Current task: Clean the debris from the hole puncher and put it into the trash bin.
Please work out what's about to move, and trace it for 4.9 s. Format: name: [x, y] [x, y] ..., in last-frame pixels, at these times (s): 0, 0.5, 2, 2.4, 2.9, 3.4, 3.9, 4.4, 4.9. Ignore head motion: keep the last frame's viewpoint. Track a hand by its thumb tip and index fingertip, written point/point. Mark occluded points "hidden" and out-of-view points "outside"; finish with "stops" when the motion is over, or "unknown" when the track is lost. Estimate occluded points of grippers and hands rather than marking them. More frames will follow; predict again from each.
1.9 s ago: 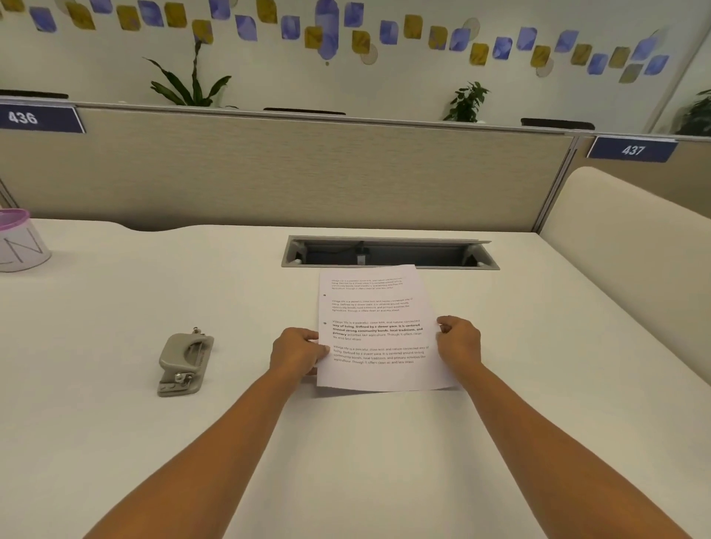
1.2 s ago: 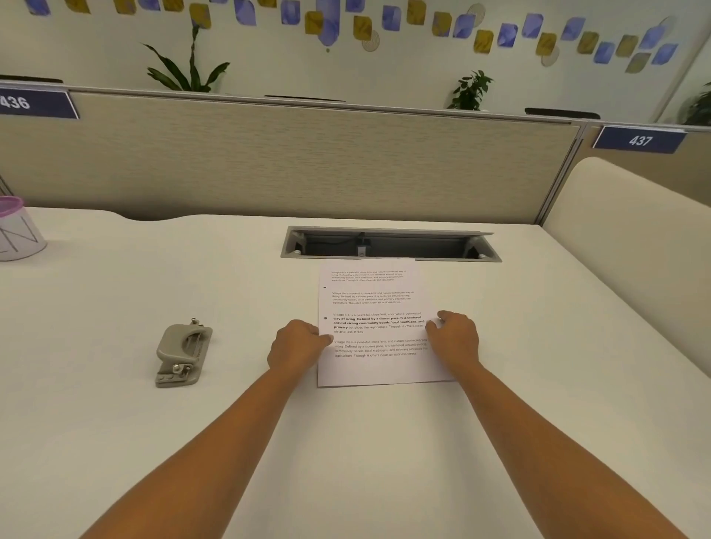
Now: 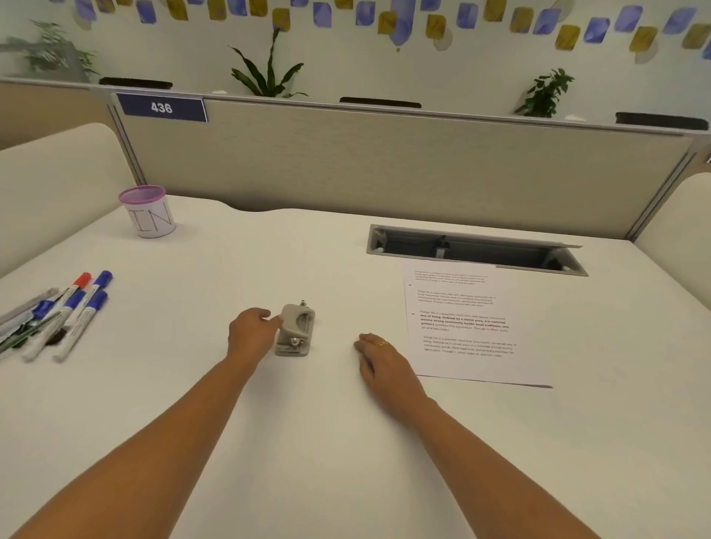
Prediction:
grey hole puncher: [294, 329] [293, 328] [286, 313] [271, 299] [269, 292] [266, 293] [270, 301] [280, 311] [284, 326]
tiny paper punch debris: hidden hidden [282, 342] [274, 328] hidden hidden hidden hidden hidden
left hand: [280, 314]/[267, 312] [288, 321]/[285, 317] [278, 305]/[296, 304] [265, 296]/[279, 293] [260, 281]/[272, 276] [259, 283]/[266, 273] [263, 290]/[266, 279] [275, 300]/[278, 291] [267, 320]/[266, 308]
right hand: [364, 352]/[355, 337] [363, 352]/[355, 338] [293, 322]/[297, 310] [285, 324]/[282, 318] [277, 323]/[274, 320] [293, 322]/[291, 325] [314, 316]/[312, 315] [290, 316]/[290, 320] [300, 334]/[286, 318]

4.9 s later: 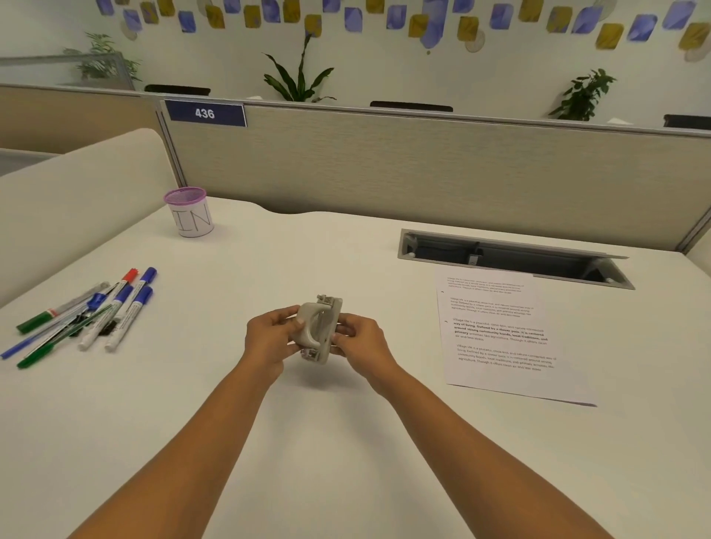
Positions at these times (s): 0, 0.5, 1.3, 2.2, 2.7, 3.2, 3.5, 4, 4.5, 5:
grey hole puncher: [319, 328] [220, 326] [175, 317] stops
tiny paper punch debris: hidden hidden [318, 321] [318, 321] [318, 321] [315, 332] [313, 338] hidden hidden hidden
left hand: [303, 321]/[302, 310] [210, 316]/[207, 304] [211, 306]/[210, 295] [262, 335]/[259, 318] stops
right hand: [336, 336]/[322, 321] [325, 344]/[317, 337] [377, 320]/[363, 313] [360, 339]/[347, 337] [371, 356]/[365, 329] [357, 335]/[341, 328] [339, 352]/[341, 357] [348, 361]/[345, 371] [353, 351]/[346, 358] [373, 338]/[376, 333]

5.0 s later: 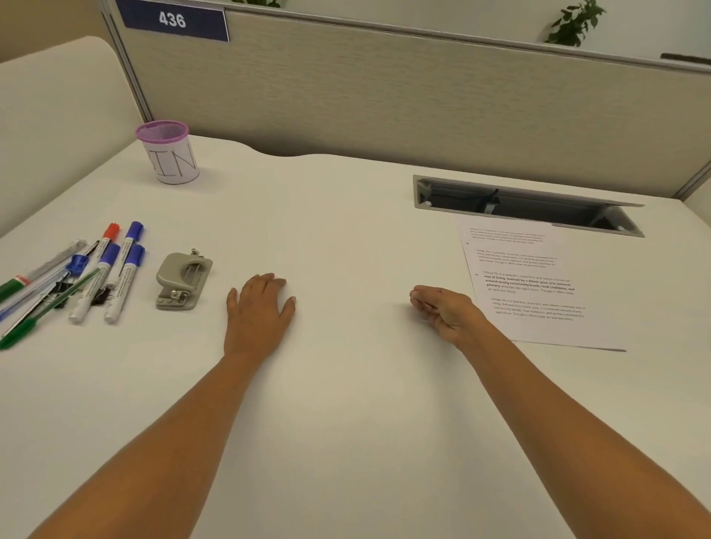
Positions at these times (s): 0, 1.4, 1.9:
left hand: [288, 296]/[279, 278] [106, 206]/[115, 209] [111, 204]/[117, 195]
right hand: [410, 296]/[415, 290] [188, 173]/[191, 172] [159, 118]/[166, 117]

